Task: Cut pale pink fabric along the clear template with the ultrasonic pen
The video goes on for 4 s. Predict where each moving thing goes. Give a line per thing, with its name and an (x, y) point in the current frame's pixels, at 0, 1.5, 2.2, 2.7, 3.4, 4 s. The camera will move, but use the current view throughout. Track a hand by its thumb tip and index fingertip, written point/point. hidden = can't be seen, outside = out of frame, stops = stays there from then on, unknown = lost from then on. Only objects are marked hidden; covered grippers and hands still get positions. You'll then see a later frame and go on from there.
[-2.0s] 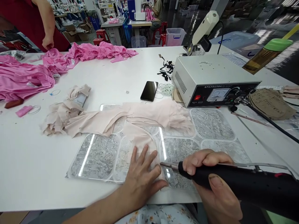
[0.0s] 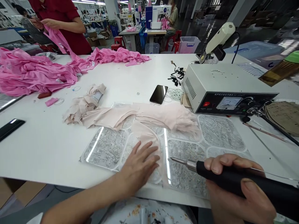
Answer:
black ultrasonic cutting pen: (248, 185) (259, 193) (242, 181) (279, 206) (264, 206) (256, 204)
single pale pink fabric piece: (147, 148) (147, 154) (143, 154) (146, 152) stops
left hand: (155, 163)/(159, 159) (152, 143)/(162, 143) (144, 168)/(150, 165) (162, 159)/(163, 157) (154, 161)/(159, 161) (158, 163)/(163, 162)
right hand: (242, 177)/(237, 167) (223, 166)/(235, 159) (228, 168)/(232, 159) (260, 193)/(257, 177) (236, 187)/(234, 174) (236, 187)/(233, 175)

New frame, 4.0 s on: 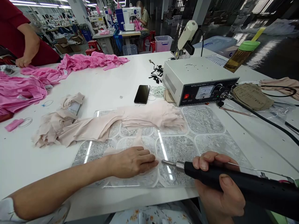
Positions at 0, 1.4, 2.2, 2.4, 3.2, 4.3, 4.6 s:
black ultrasonic cutting pen: (241, 184) (233, 182) (225, 180) (225, 179) (223, 175) (223, 176) (221, 175)
right hand: (222, 172)/(218, 161) (220, 173)/(218, 162) (225, 178)/(220, 165) (223, 177)/(218, 163) (220, 173)/(216, 162) (221, 174)/(217, 163) (218, 172)/(214, 164)

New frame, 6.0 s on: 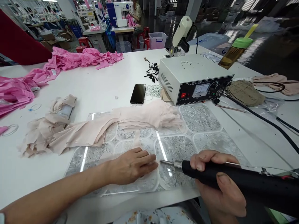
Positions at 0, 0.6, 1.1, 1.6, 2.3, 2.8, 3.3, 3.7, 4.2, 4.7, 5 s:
black ultrasonic cutting pen: (238, 182) (242, 182) (239, 180) (238, 179) (231, 177) (229, 176) (226, 174) (226, 174) (224, 173) (220, 171) (219, 170)
left hand: (150, 168)/(158, 166) (150, 168)/(157, 164) (147, 169)/(156, 165) (147, 171)/(156, 166) (144, 170)/(152, 165) stops
right hand: (219, 170)/(216, 164) (218, 170)/(216, 162) (218, 170)/(217, 162) (219, 169)/(217, 163) (218, 169)/(218, 163) (217, 167)/(216, 162) (218, 168)/(216, 162) (217, 168)/(215, 161) (216, 167)/(214, 160) (213, 166)/(210, 159) (207, 164)/(205, 157)

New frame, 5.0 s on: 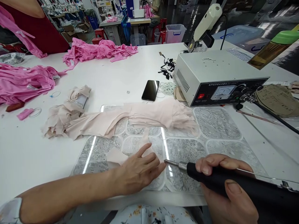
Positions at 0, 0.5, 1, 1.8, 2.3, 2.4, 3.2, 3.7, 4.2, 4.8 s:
black ultrasonic cutting pen: (243, 186) (247, 187) (247, 185) (243, 183) (252, 190) (254, 195) (266, 208) (268, 209) (269, 211) (264, 210)
single pale pink fabric piece: (143, 158) (142, 158) (142, 158) (142, 158) (144, 160) (144, 161) (151, 164) stops
left hand: (151, 168)/(167, 164) (152, 168)/(166, 164) (151, 169)/(165, 164) (151, 168)/(165, 164) (151, 172)/(162, 169) (151, 176)/(160, 171) (158, 176)/(163, 168) (158, 176)/(162, 168) (158, 175)/(164, 169) (158, 175)/(165, 167)
right hand: (227, 176)/(225, 168) (224, 174)/(225, 169) (217, 170)/(217, 162) (213, 168)/(213, 161) (231, 177)/(228, 168) (235, 182)/(231, 172) (254, 199)/(248, 188) (255, 202)/(250, 191) (258, 209)/(253, 195) (261, 212)/(252, 196)

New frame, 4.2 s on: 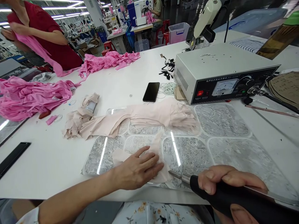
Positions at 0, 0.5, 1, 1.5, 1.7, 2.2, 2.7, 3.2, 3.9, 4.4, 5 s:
black ultrasonic cutting pen: (246, 201) (242, 199) (240, 199) (236, 198) (235, 195) (221, 178) (219, 175) (220, 174) (221, 176) (219, 175) (219, 173)
right hand: (237, 199)/(232, 186) (239, 202)/(232, 187) (237, 201)/(230, 185) (236, 201)/(230, 186) (234, 195)/(228, 181) (211, 172)/(210, 164) (205, 170)/(206, 165) (205, 168)/(206, 162) (203, 166)/(204, 160) (202, 166)/(203, 160) (201, 164)/(202, 158)

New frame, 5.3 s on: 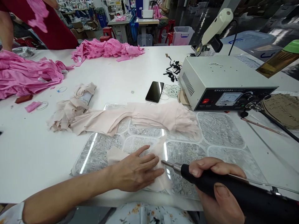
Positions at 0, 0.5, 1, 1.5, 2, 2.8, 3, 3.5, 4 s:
black ultrasonic cutting pen: (239, 190) (242, 192) (253, 201) (258, 196) (239, 174) (238, 171) (238, 170) stops
left hand: (155, 178)/(162, 171) (155, 179)/(162, 171) (153, 166)/(161, 159) (154, 167)/(161, 158) (153, 166)/(160, 159) (152, 166)/(159, 161) (152, 167)/(159, 161) stops
right hand: (216, 179)/(218, 174) (221, 182)/(220, 176) (218, 182)/(218, 175) (227, 179)/(226, 169) (199, 150)/(209, 144) (200, 147)/(209, 143) stops

